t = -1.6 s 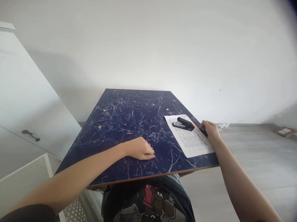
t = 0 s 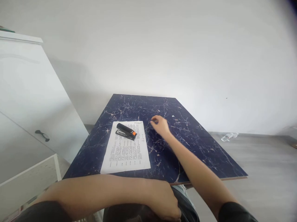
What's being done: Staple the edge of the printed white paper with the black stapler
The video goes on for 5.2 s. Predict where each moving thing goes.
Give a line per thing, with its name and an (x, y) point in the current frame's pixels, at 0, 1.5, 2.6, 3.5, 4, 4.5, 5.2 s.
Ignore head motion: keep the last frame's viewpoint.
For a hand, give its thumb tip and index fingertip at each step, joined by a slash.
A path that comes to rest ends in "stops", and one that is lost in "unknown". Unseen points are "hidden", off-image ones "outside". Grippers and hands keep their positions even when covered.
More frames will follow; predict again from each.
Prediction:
black stapler: (126, 131) (126, 131) (126, 132) (154, 122) (160, 132) (146, 133) (150, 136)
printed white paper: (126, 147) (126, 147) (126, 147) (126, 147) (134, 146) (141, 143) (153, 140)
strip of staples: (151, 121) (119, 114) stops
left hand: outside/(165, 216) (173, 213)/(171, 218) outside/(166, 218) (166, 147)/(159, 152) (140, 132)/(136, 126) (136, 128)/(141, 126) (138, 126)/(139, 122)
right hand: (152, 122)/(151, 120) (119, 114)/(120, 113) (129, 127)/(131, 125) (150, 123)/(153, 121) (160, 134)/(157, 129) (145, 136)/(142, 130) (151, 136)/(147, 130)

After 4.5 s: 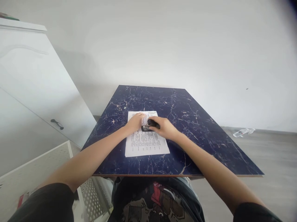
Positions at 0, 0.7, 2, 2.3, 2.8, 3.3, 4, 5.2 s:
black stapler: (151, 125) (156, 127) (184, 129) (184, 130) (183, 131) (183, 133) stops
printed white paper: (146, 134) (159, 132) (159, 127) (158, 126) (156, 126) (155, 128) hidden (155, 128)
left hand: (142, 119)/(146, 117) (144, 117)/(144, 113) (169, 147)/(175, 140) (171, 147)/(177, 137) stops
right hand: (151, 128)/(148, 122) (156, 128)/(153, 121) (181, 131)/(177, 125) (180, 132)/(177, 124) (186, 127)/(181, 123) (185, 130)/(178, 123) stops

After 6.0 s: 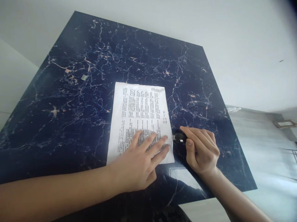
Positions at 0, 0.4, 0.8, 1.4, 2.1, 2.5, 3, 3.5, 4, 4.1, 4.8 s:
black stapler: (181, 137) (180, 137) (179, 137) (186, 134) (192, 138) (187, 123) (139, 130) (143, 131) stops
right hand: (188, 140)/(181, 129) (186, 140)/(180, 129) (182, 139)/(177, 129) (196, 136)/(189, 127) (189, 141)/(189, 127) (189, 130)/(190, 117) (144, 136)/(139, 125) (168, 125)/(165, 122) (174, 111)/(170, 109) (174, 111)/(170, 109) (180, 109)/(175, 107)

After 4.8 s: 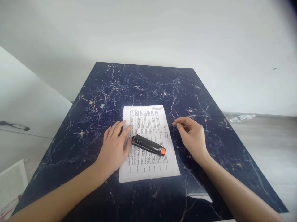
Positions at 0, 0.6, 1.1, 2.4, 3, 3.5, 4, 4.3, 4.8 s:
black stapler: (149, 146) (147, 146) (147, 145) (148, 145) (147, 156) (153, 150) (158, 141) (154, 143) (153, 144)
left hand: (130, 137)/(132, 127) (110, 123)/(125, 116) (114, 123)/(128, 118) (111, 123)/(124, 117) (123, 128)/(138, 126) (122, 127)/(132, 125) (112, 124)/(109, 136) (99, 116)/(97, 128) (104, 113)/(104, 105)
right hand: (179, 124)/(175, 123) (164, 153)/(159, 154) (161, 154)/(167, 157) (151, 152)/(148, 146) (160, 167)/(148, 167) (168, 154)/(158, 155) (157, 147)/(159, 144) (155, 149)/(156, 146) (153, 151)/(154, 144)

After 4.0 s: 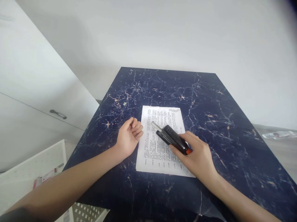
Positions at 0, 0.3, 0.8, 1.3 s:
black stapler: (174, 140) (170, 142) stops
left hand: (135, 118)/(133, 128) (126, 110)/(123, 120) (127, 109)/(127, 103) (125, 109)/(128, 110)
right hand: (174, 144)/(176, 142) (171, 146)/(173, 143) (169, 148)/(170, 142) (170, 147)/(170, 144)

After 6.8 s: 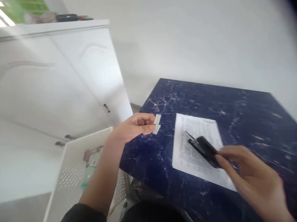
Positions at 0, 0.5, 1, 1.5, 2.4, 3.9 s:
black stapler: (204, 151) (214, 151) (214, 151) (214, 151) (211, 147) (212, 145)
strip of staples: (156, 129) (252, 141) (201, 117) (189, 110) (190, 119) hidden
strip of staples: (158, 119) outside (267, 132) (247, 121) (257, 122) (257, 122)
left hand: (158, 128)/(152, 130) (261, 150)/(251, 152) (202, 117)/(198, 116) (190, 110)/(186, 110) (195, 122)/(196, 118) (195, 136)/(200, 135)
right hand: (217, 158)/(219, 152) (268, 141)/(257, 138) (261, 127)/(265, 128) (245, 118)/(248, 120) (208, 151)/(213, 140) (210, 150)/(213, 141)

